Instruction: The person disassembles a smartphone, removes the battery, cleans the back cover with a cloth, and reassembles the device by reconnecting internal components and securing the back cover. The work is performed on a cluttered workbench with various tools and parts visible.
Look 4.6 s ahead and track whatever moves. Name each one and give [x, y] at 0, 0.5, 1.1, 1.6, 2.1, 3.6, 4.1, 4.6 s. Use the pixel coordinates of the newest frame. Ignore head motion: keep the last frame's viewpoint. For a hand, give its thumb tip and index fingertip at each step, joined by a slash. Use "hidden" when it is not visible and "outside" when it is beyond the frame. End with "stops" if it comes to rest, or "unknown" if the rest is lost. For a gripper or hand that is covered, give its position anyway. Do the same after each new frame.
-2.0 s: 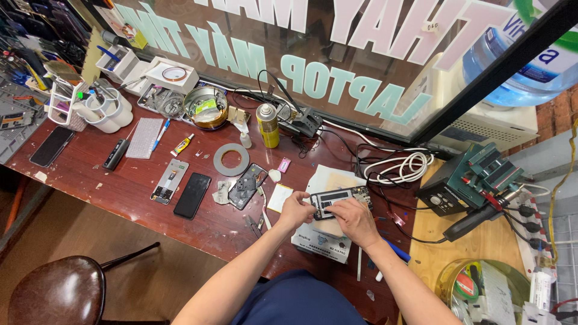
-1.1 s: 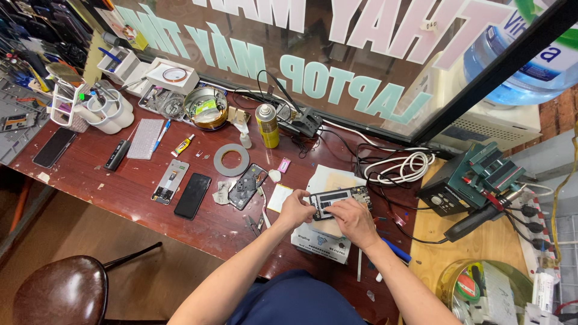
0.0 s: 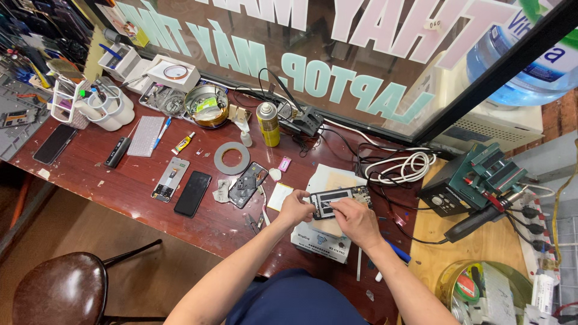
opened smartphone chassis: [340, 201] [341, 201] [341, 202] [341, 204] [343, 206] [333, 201] [304, 174] [273, 150]
metal tweezers: [331, 208] [328, 217] [340, 210] [366, 246] hidden hidden [345, 265] [345, 265]
left hand: [315, 208]/[309, 195] [316, 210]/[310, 195] [314, 204]/[309, 195] [316, 200]/[310, 197] [318, 205]/[316, 204] [307, 200]/[311, 202] [280, 183]/[294, 177] [262, 169]/[271, 159]
right hand: [336, 211]/[332, 205] [331, 220]/[328, 214] [345, 218]/[346, 210] [363, 246]/[370, 245] [342, 226]/[345, 225] [331, 231]/[336, 228] [315, 189]/[312, 176] [284, 185]/[287, 167]

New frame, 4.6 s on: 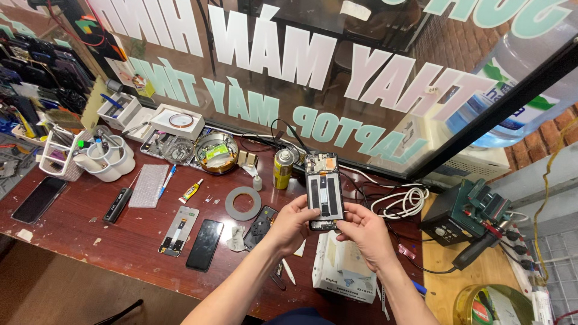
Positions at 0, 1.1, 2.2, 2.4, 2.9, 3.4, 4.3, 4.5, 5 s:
left hand: [317, 210]/[323, 200] [320, 215]/[323, 201] [314, 215]/[319, 206] [313, 217]/[319, 208] [323, 228]/[312, 197] [328, 231]/[318, 195] [330, 229]/[316, 193] [332, 229]/[316, 194] [326, 226]/[319, 192]
right hand: [339, 223]/[336, 207] [334, 225]/[332, 213] [339, 226]/[330, 211] [336, 229]/[327, 213] [333, 232]/[326, 216] stops

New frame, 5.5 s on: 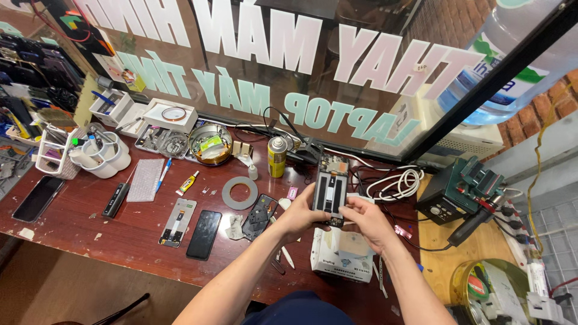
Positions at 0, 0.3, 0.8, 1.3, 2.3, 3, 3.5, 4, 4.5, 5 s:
opened smartphone chassis: [331, 190] [353, 213] [352, 226] [352, 221] [352, 230] stops
phone battery with orange tab: hidden [294, 222] [294, 222] [294, 222] [305, 212] [356, 205] [352, 222] [349, 226] stops
left hand: [330, 216]/[328, 184] [338, 219]/[340, 216] [334, 229]/[337, 228] [291, 230]/[292, 227] [303, 222]/[299, 219] [343, 206]/[341, 209] [328, 232]/[327, 226] [329, 232]/[331, 229] [336, 233]/[333, 231] [338, 234]/[336, 232]
right hand: [342, 210]/[337, 203] [359, 223]/[358, 222] [363, 232]/[365, 232] [364, 223]/[368, 223] [365, 229]/[362, 230] [370, 205]/[366, 201] [363, 217]/[361, 214] [359, 221]/[358, 219] [362, 224]/[369, 216] [368, 232]/[365, 236]

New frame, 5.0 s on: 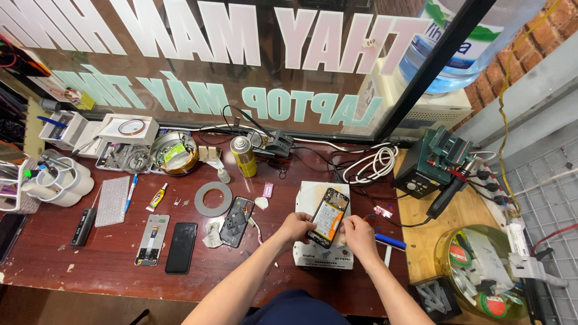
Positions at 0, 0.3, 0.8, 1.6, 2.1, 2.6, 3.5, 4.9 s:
opened smartphone chassis: [328, 218] [328, 205] [316, 199] [300, 214] [298, 223] [272, 219] [253, 216] [298, 204]
phone battery with orange tab: [327, 220] [326, 208] [315, 203] [300, 222] [297, 236] [273, 227] [251, 225] [297, 207]
left hand: [316, 225]/[314, 224] [314, 217]/[316, 215] [306, 221]/[306, 209] [298, 210]/[301, 201] [299, 221]/[300, 210] [269, 216]/[270, 207] [250, 212]/[254, 205] [297, 230]/[299, 217]
right hand: [344, 219]/[343, 224] [337, 217]/[331, 216] [324, 220]/[319, 216] [307, 221]/[306, 207] [292, 211]/[291, 204] [276, 199]/[280, 201] [266, 207]/[261, 207] [305, 225]/[303, 212]

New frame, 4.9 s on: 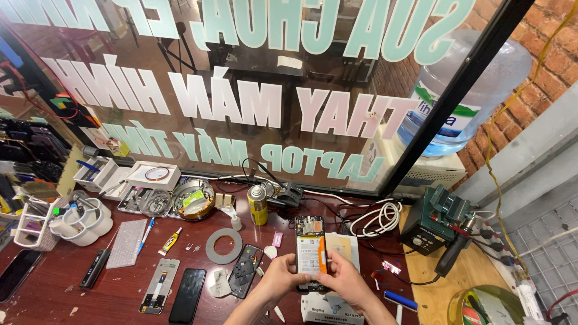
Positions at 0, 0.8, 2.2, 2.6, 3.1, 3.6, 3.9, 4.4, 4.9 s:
opened smartphone chassis: [311, 253] [309, 252] [312, 262] [314, 267] [313, 265] [312, 267] [311, 263] [313, 267] [317, 272]
phone battery with orange tab: [311, 255] [309, 256] [312, 270] [314, 277] [312, 275] [310, 278] [309, 273] [312, 276] [317, 281]
left hand: [310, 279]/[312, 266] [309, 277]/[309, 265] [314, 257]/[316, 248] [315, 262]/[317, 252] [314, 261]/[317, 250] [316, 255]/[316, 253] [316, 250]/[315, 249] [317, 253]/[319, 250] [316, 258]/[320, 254]
right hand: [318, 273]/[315, 261] [317, 270]/[313, 259] [322, 247]/[322, 238] [324, 254]/[322, 243] [324, 253]/[323, 242] [323, 255]/[322, 247] [322, 249]/[321, 243] [323, 251]/[322, 247] [325, 255]/[323, 248]

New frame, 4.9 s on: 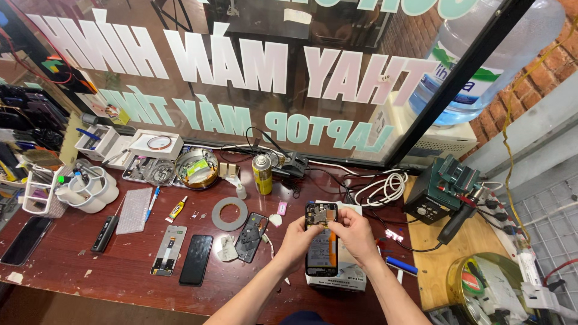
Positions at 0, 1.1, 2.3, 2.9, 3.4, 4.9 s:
opened smartphone chassis: [322, 239] [320, 241] [323, 247] [324, 226] [326, 220] [341, 229]
phone battery with orange tab: [322, 248] [321, 250] [321, 257] [324, 230] [327, 223] [340, 233]
left hand: [322, 226]/[325, 223] [321, 225]/[326, 224] [326, 233]/[327, 233] [314, 219]/[320, 218] [318, 229]/[322, 224] [333, 238]/[331, 229]
right hand: [331, 223]/[328, 217] [327, 225]/[329, 220] [334, 218]/[332, 217] [332, 233]/[327, 231] [340, 246]/[333, 234] [356, 252]/[355, 251]

